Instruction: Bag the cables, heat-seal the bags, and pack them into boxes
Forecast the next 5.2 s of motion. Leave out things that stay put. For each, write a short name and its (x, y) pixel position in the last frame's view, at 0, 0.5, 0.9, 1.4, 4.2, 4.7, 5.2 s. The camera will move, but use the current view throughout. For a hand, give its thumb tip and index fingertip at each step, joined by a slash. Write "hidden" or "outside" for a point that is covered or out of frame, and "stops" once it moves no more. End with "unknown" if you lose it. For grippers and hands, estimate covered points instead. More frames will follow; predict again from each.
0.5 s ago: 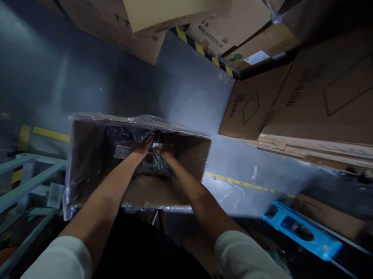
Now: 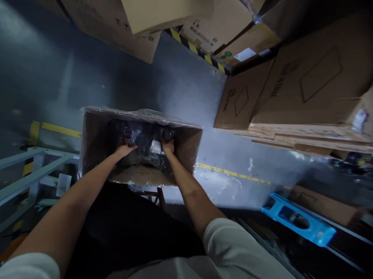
tan cardboard sheet: (165, 12) (165, 12) (165, 12) (165, 12) outside hidden hidden
right hand: (160, 141)/(167, 140) (169, 144)/(173, 139) (152, 147)/(156, 134) (152, 154)/(156, 140) (148, 22)/(145, 17) unknown

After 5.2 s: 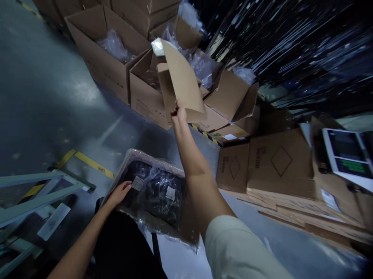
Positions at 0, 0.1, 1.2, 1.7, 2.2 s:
tan cardboard sheet: (183, 80) (174, 82) (161, 207) (160, 202) (153, 190)
left hand: (134, 185)/(133, 184) (132, 180)/(133, 179) (106, 205)/(105, 193) (136, 218)/(148, 198) (141, 211)/(153, 203)
right hand: (178, 98)/(176, 105) (182, 110)/(182, 121) (205, 224)/(201, 215) (186, 207)/(187, 199) (177, 198)/(181, 192)

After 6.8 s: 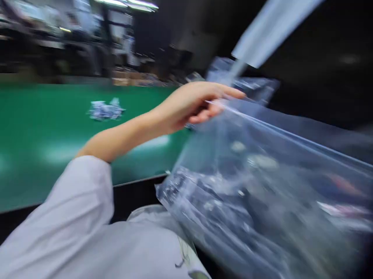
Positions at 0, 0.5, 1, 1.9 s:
clear plastic bag of cables: (256, 198) (204, 244) (196, 234) (232, 230)

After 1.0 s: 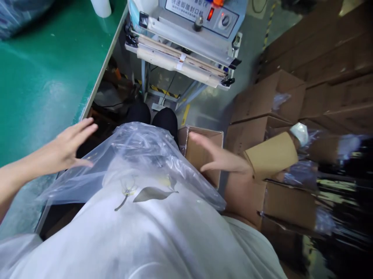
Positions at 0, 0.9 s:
clear plastic bag of cables: (140, 163) (150, 135)
left hand: (96, 155)/(102, 126) (77, 131)/(98, 136)
right hand: (198, 170)/(188, 145) (218, 141)/(208, 146)

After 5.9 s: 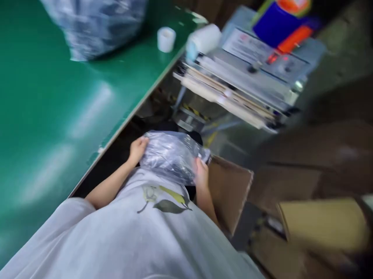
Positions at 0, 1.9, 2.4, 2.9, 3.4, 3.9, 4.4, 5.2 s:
clear plastic bag of cables: (172, 157) (162, 138) (158, 155) (185, 150) (209, 128) (208, 124) stops
left hand: (150, 139)/(147, 146) (157, 127)/(163, 129) (153, 147)/(153, 142) (154, 119)/(157, 126) (190, 81)/(183, 92) (195, 75)/(194, 83) (194, 71)/(192, 81) (193, 74)/(187, 86)

